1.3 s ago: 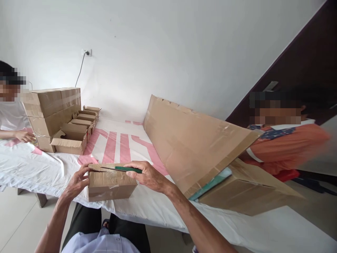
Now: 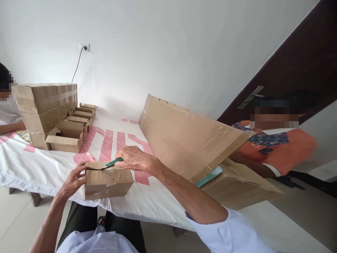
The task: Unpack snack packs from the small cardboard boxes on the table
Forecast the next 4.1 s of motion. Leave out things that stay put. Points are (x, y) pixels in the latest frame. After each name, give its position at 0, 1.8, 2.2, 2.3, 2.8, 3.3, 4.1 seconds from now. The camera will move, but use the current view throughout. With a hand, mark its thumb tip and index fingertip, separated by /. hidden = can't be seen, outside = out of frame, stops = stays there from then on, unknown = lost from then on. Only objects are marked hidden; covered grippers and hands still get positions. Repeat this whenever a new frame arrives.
green utility knife: (113, 163) hidden (105, 159) (109, 161) (115, 164) (127, 163) hidden

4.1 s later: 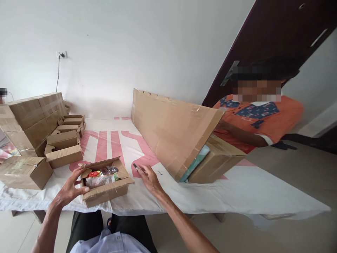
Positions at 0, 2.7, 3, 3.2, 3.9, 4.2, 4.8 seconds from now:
small brown cardboard box: (106, 184) (101, 176) (101, 171) (102, 170) (102, 183) stops
right hand: (139, 170)/(136, 167) (119, 168)/(114, 168) (116, 168)/(115, 169) (116, 168)/(116, 169) (117, 172)/(115, 172) (114, 177)/(115, 174) (111, 173)/(111, 171)

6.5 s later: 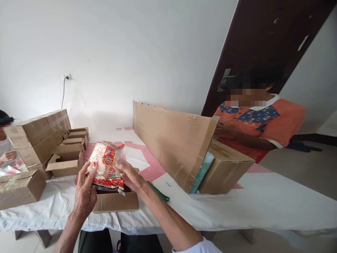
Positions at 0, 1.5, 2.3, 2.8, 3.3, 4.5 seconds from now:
red and clear snack pack: (107, 165) (106, 159) (106, 160) (106, 160) (106, 160) (105, 158)
left hand: (90, 186)/(99, 167) (97, 170)/(98, 168) (97, 171)/(98, 168) (97, 171)/(98, 169) (97, 171)/(98, 169) (96, 169)/(97, 167)

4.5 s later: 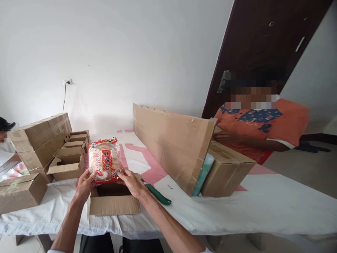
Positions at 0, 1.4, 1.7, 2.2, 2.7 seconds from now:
right hand: (116, 171)/(115, 173) (116, 173)/(113, 173) (116, 169)/(113, 166) (122, 142)/(118, 148) unknown

